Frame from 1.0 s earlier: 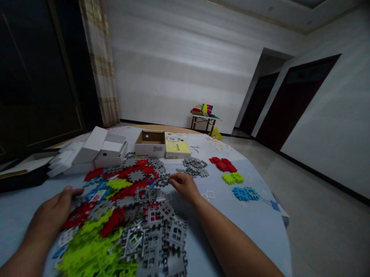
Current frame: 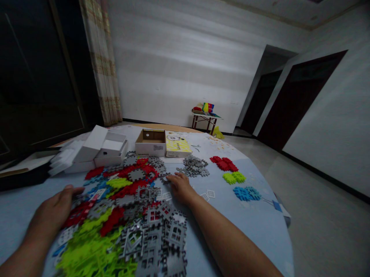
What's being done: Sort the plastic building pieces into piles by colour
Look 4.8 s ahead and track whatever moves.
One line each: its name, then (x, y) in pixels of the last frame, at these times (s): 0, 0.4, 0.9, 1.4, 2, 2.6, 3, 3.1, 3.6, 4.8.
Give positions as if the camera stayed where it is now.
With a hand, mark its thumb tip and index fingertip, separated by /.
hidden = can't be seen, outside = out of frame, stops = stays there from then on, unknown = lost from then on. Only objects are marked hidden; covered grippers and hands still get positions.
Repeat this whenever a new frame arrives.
grey toothed frame piece: (165, 178) (181, 179) hidden hidden hidden hidden hidden hidden hidden hidden
small white square frame: (167, 196) (167, 196) (167, 196) (177, 188) (195, 180) hidden hidden hidden hidden hidden
small white square frame: hidden hidden hidden hidden hidden (157, 198) (176, 184) (187, 180) hidden hidden
right hand: (174, 187)/(165, 179) (181, 181)/(177, 177) (173, 191)/(169, 185) (179, 187)/(177, 186) (197, 180)/(193, 178) (158, 197)/(158, 195) (177, 182)/(175, 181) (187, 179)/(185, 178) (193, 180)/(188, 178) (199, 182)/(195, 179)

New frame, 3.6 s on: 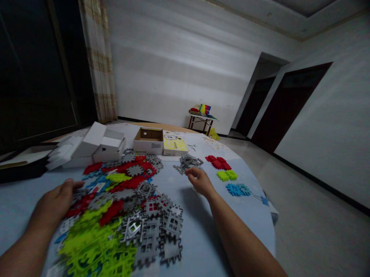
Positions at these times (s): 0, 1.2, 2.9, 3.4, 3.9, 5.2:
right hand: (189, 176)/(185, 174) (195, 178)/(191, 175) (219, 158)/(218, 159) (224, 155)/(225, 155) (191, 162)/(189, 160) (189, 159)/(190, 151)

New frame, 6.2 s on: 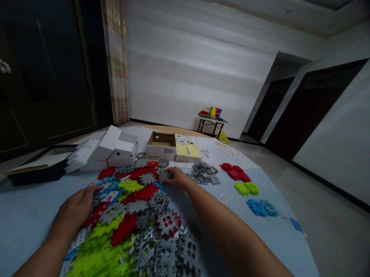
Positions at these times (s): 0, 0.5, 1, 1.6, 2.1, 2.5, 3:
grey toothed square tile: (164, 175) (168, 184) (205, 160) hidden hidden hidden hidden
grey toothed frame piece: hidden hidden hidden (161, 197) (151, 191) (152, 191) hidden
right hand: (164, 183)/(165, 172) (169, 191)/(170, 191) (204, 161)/(204, 158) (170, 194)/(162, 196) (158, 188)/(156, 183) (160, 187)/(159, 180) (138, 191)/(135, 181)

